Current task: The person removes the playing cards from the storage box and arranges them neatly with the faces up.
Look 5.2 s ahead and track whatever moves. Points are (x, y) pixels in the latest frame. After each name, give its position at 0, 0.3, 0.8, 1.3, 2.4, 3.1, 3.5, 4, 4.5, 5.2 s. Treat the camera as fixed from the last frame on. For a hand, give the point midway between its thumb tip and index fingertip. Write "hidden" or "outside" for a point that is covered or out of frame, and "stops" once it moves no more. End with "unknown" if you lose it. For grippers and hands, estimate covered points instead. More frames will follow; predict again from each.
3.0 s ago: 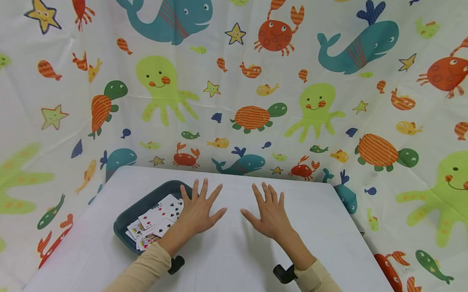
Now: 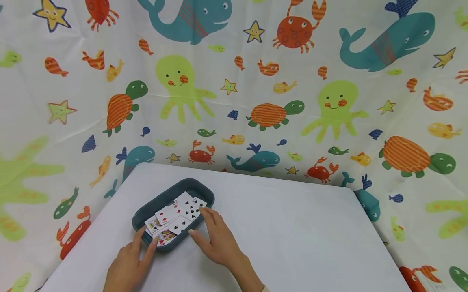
four of diamonds card: (168, 214) (168, 214) (165, 215) (164, 213) (165, 203) (187, 198) (211, 196) (236, 201) (236, 212) (235, 206)
right hand: (190, 220) (175, 218) (160, 213) (159, 212) (159, 205) (179, 199) (204, 196) (227, 202) (230, 211) (230, 206)

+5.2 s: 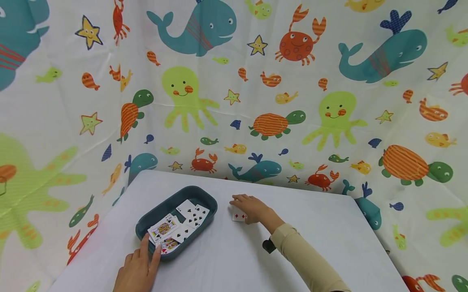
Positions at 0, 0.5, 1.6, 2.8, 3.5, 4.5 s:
right hand: (233, 214) (233, 210) (217, 200) (161, 215) (154, 223) (153, 235)

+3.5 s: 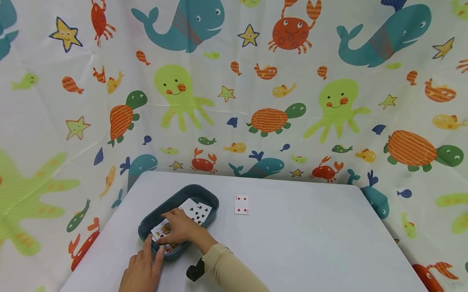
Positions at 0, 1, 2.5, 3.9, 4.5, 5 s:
king of spades card: (163, 230) (162, 239) (168, 223) (247, 212) (257, 222) (263, 221)
left hand: (152, 244) (152, 251) stops
right hand: (154, 229) (155, 242) (158, 225) (236, 212) (249, 224) (255, 223)

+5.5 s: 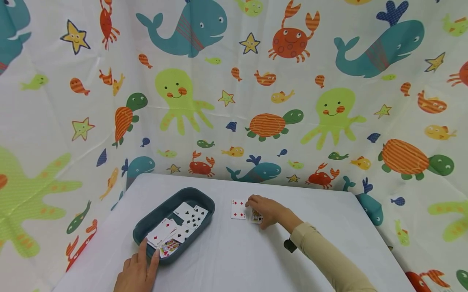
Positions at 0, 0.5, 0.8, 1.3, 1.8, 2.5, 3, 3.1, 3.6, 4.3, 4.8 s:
right hand: (248, 218) (249, 215) (251, 214) (258, 212) (257, 213) (246, 201) (225, 204) (220, 206) (196, 213) (164, 227) (155, 238)

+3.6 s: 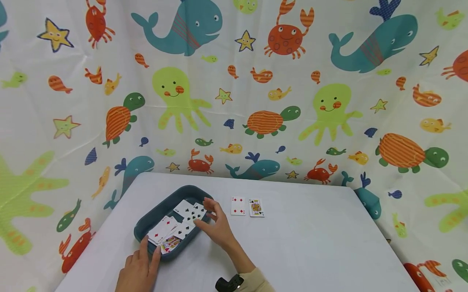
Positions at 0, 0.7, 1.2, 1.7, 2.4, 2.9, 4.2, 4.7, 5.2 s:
two of diamonds card: (162, 230) (162, 230) (162, 230) (160, 236) (158, 236) (158, 236) (159, 228) (163, 223) (176, 221)
right hand: (195, 210) (164, 224) (156, 235) (150, 236) (150, 236) (151, 237) (153, 228) (156, 225) (168, 223)

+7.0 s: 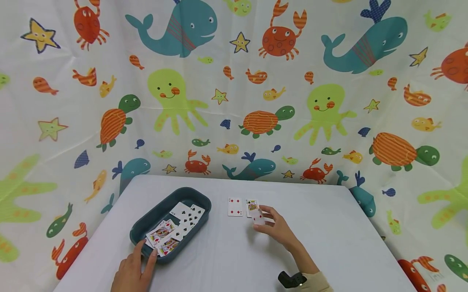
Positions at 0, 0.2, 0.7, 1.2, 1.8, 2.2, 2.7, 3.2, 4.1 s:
two of diamonds card: (258, 217) (264, 218) (268, 217) (269, 216) (268, 211) stops
right hand: (253, 216) (259, 217) (262, 217) (264, 216) (263, 212) (262, 210) (262, 209) (254, 207) (213, 210)

